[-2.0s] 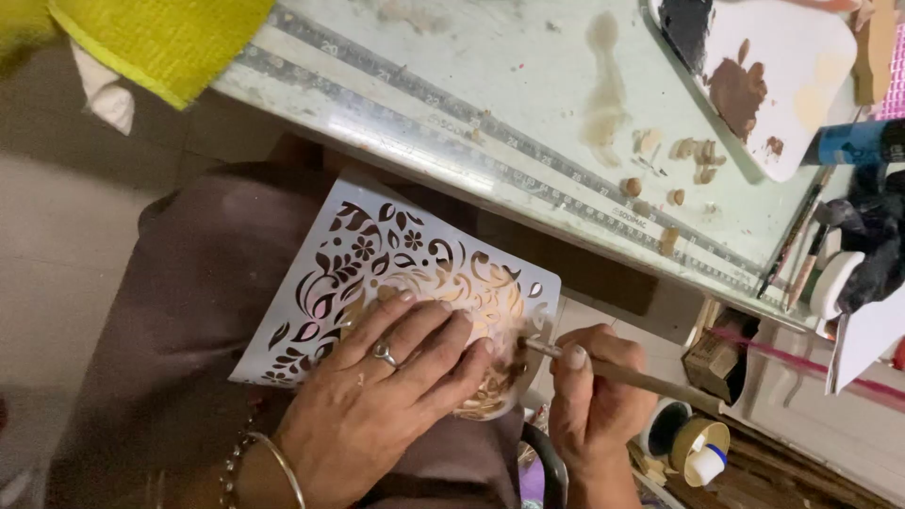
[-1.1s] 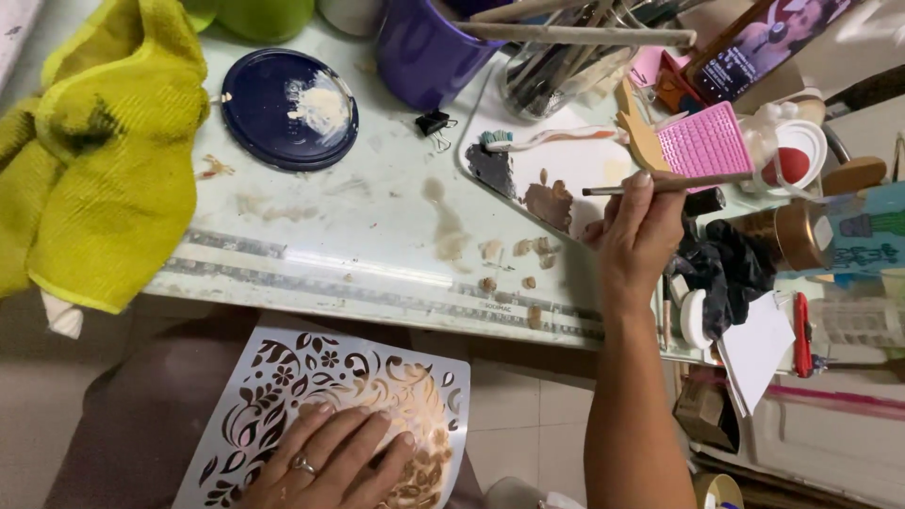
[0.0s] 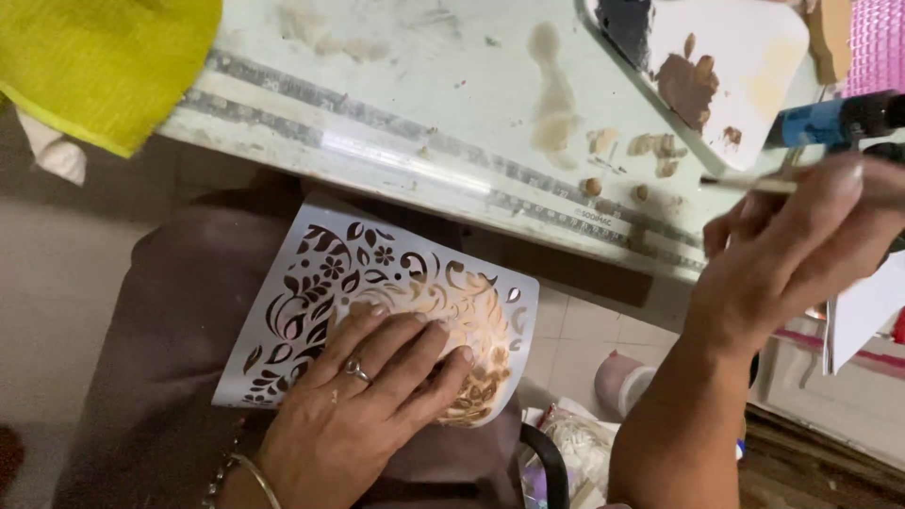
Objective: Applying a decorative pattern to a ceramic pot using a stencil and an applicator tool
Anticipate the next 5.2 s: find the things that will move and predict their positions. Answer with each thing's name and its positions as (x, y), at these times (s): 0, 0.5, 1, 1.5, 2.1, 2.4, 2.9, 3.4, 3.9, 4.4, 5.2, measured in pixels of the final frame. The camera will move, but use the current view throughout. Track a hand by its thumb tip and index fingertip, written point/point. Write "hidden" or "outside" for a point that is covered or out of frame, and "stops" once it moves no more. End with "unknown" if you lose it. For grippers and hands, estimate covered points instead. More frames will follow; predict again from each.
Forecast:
wooden-handled paintbrush: (806, 191) (609, 392) (600, 391) (602, 402) (580, 398) (579, 383) (626, 355) (597, 386) (602, 355) (594, 357) (629, 383)
left hand: (434, 377)/(463, 359) (432, 379)/(461, 353) (430, 383)/(459, 350) (422, 383)/(455, 350) (424, 385)/(452, 350) (428, 394)/(454, 357) (421, 389)/(456, 353) (423, 384)/(452, 352) (427, 384)/(454, 354) (426, 388)/(454, 353) (428, 394)/(458, 357)
right hand: (836, 184)/(804, 189) (565, 369)/(561, 395) (552, 373)/(549, 371) (554, 382)/(547, 386) (531, 379)/(533, 370) (532, 366)/(531, 362) (591, 344)/(572, 347) (561, 368)/(551, 368) (573, 347)/(557, 352) (552, 347)/(545, 352) (584, 368)/(572, 366)

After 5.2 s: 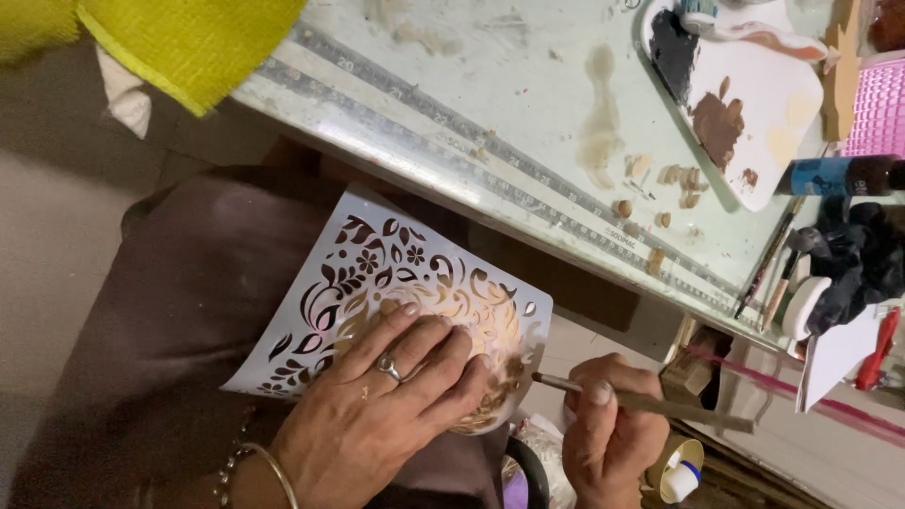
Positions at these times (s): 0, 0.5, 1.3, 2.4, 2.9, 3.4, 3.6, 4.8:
wooden-handled paintbrush: (642, 403) (621, 424) (620, 379) (597, 353) (593, 364) (597, 360) (591, 365) (757, 250)
left hand: (446, 398)/(479, 363) (447, 392)/(477, 360) (441, 397)/(477, 363) (444, 403)/(477, 363) (444, 402)/(478, 364) (443, 397)/(476, 365) (444, 401)/(478, 363) (463, 386)/(488, 370)
right hand: (599, 385)/(583, 382) (579, 404)/(566, 397) (581, 360)/(565, 358) (561, 344)/(547, 355) (556, 355)/(539, 362) (555, 347)/(547, 349) (554, 358)/(543, 367) (726, 228)/(705, 228)

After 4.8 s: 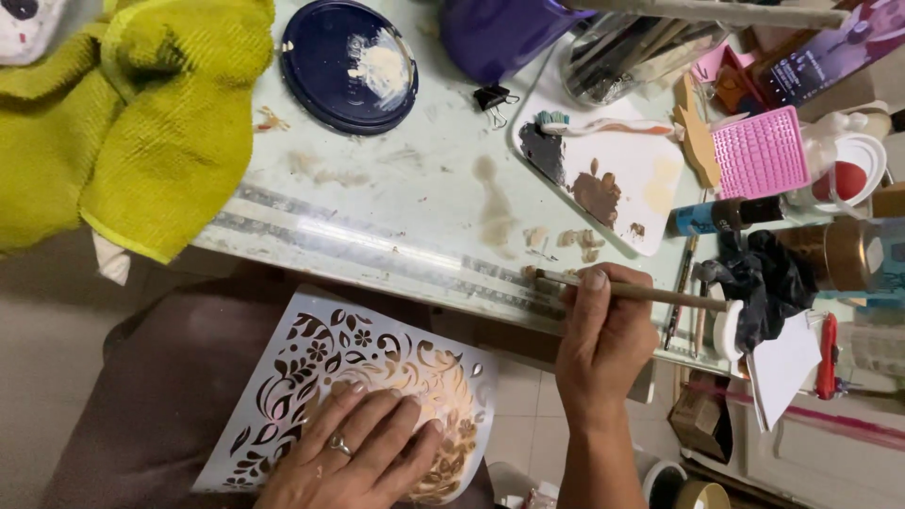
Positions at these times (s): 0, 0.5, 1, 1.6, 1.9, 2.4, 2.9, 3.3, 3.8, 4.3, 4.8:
wooden-handled paintbrush: (631, 290) (627, 265) (703, 169) (693, 179) (620, 349) (524, 398) (525, 409) (535, 406) (532, 426) (537, 426) (512, 441)
left hand: (412, 446)/(433, 428) (422, 448)/(439, 424) (415, 446)/(431, 426) (400, 452)/(434, 425) (400, 447)/(429, 419) (403, 451)/(427, 418) (407, 454)/(427, 420) (402, 452)/(427, 420) (402, 449)/(425, 418) (392, 440)/(423, 409) (391, 446)/(416, 413)
right hand: (601, 276)/(593, 277) (593, 262)/(582, 272) (682, 164)/(672, 174) (686, 174)/(673, 190) (589, 349)/(569, 357) (492, 396)/(485, 399) (490, 405)/(486, 409) (500, 400)/(495, 400) (493, 417)/(493, 428) (499, 419)/(492, 415) (472, 432)/(470, 432)

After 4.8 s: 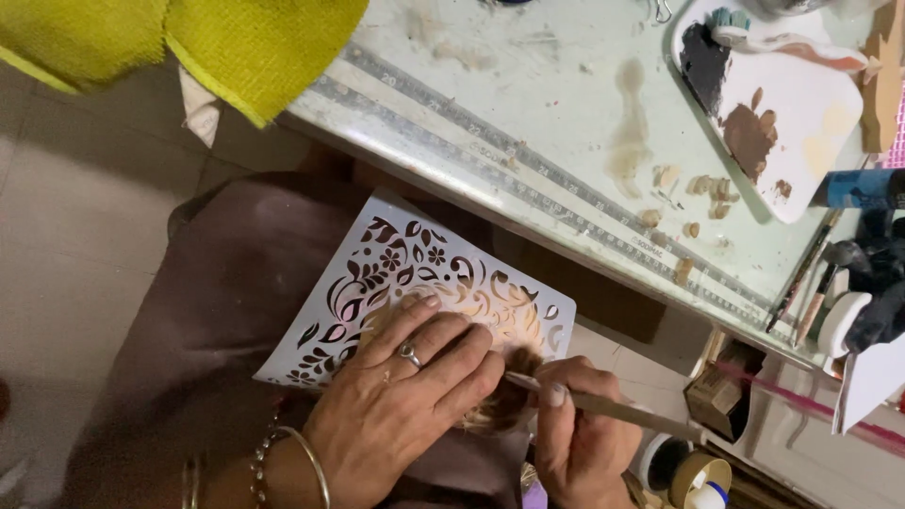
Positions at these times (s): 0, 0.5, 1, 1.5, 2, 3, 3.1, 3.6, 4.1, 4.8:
wooden-handled paintbrush: (602, 406) (663, 413) (629, 378) (612, 373) (593, 366) (588, 363) (592, 366) (609, 393) (602, 390) outside
white floral stencil sheet: (421, 314) (427, 316) (429, 316) (426, 317) (427, 315) (428, 316) (429, 315) (427, 315) (426, 316) (441, 338)
left hand: (464, 384)/(496, 354) (465, 396)/(502, 374) (477, 406)/(506, 377) (477, 394)/(506, 371) (475, 408)/(505, 377) (476, 403)/(509, 379) (479, 399)/(507, 378) (474, 399)/(498, 378) (474, 398)/(500, 378) (524, 382)/(506, 358)
right hand: (558, 387)/(550, 385) (620, 394)/(608, 388) (586, 361)/(575, 359) (567, 364)/(560, 360) (550, 361)/(545, 357) (548, 360)/(538, 354) (546, 363)/(544, 356) (562, 378)/(553, 380) (554, 373)/(540, 372) (883, 255)/(873, 249)

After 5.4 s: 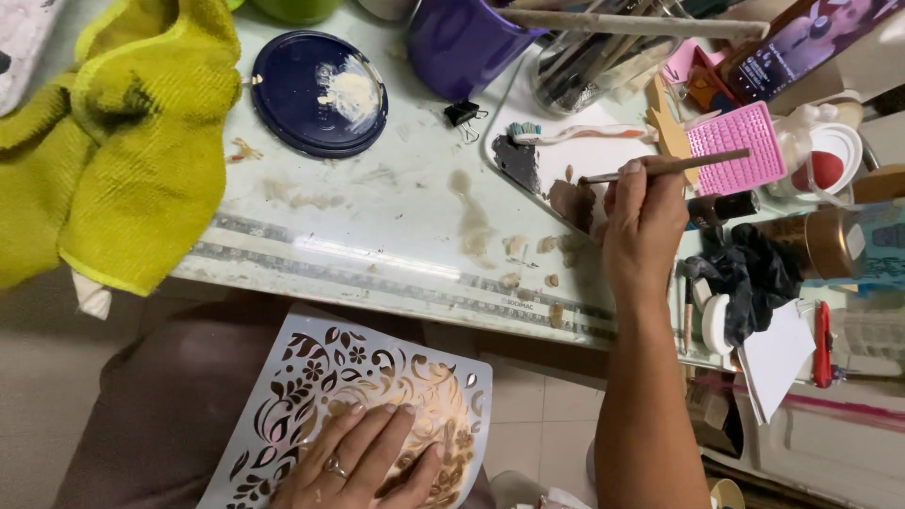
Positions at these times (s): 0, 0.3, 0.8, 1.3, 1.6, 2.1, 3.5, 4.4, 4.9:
wooden-handled paintbrush: (665, 167) (663, 162) (606, 377) (522, 435) (495, 445) (501, 443) (510, 452) (476, 456) (478, 451)
white floral stencil sheet: (353, 421) (350, 423) (343, 410) (344, 411) (340, 410) stops
left hand: (438, 443)/(410, 420) (416, 456)/(437, 446) (393, 465)/(420, 449) (399, 487)/(421, 454) (392, 476)/(417, 449) (394, 480)/(416, 452) (391, 479)/(414, 458) stops
right hand: (639, 165)/(633, 172) (637, 161)/(632, 165) (584, 363)/(579, 377) (478, 433)/(483, 424) (451, 442)/(456, 438) (457, 443)/(459, 435) (461, 448)/(464, 450) (430, 455)/(434, 446) (429, 453)/(430, 447)

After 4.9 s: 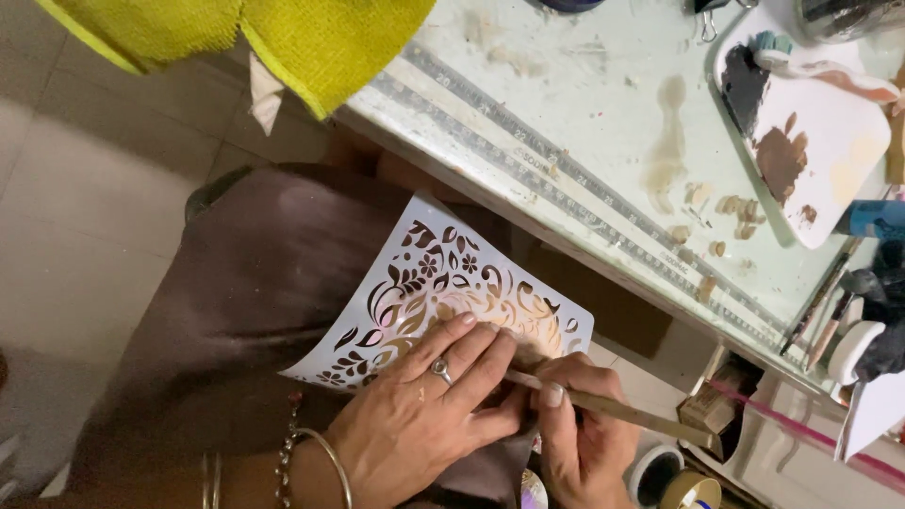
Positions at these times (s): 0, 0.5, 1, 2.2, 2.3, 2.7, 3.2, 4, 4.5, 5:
wooden-handled paintbrush: (609, 407) (644, 419) (635, 406) (636, 382) (628, 381) (631, 371) (618, 347) (620, 350) (708, 372) (616, 420)
right hand: (552, 392)/(547, 384) (595, 399)/(586, 390) (592, 393)/(580, 385) (584, 364)/(576, 365) (578, 367)/(568, 371) (584, 357)/(576, 361) (575, 343)/(570, 343) (575, 344)/(569, 348) (675, 356)/(648, 363) (600, 407)/(603, 389)

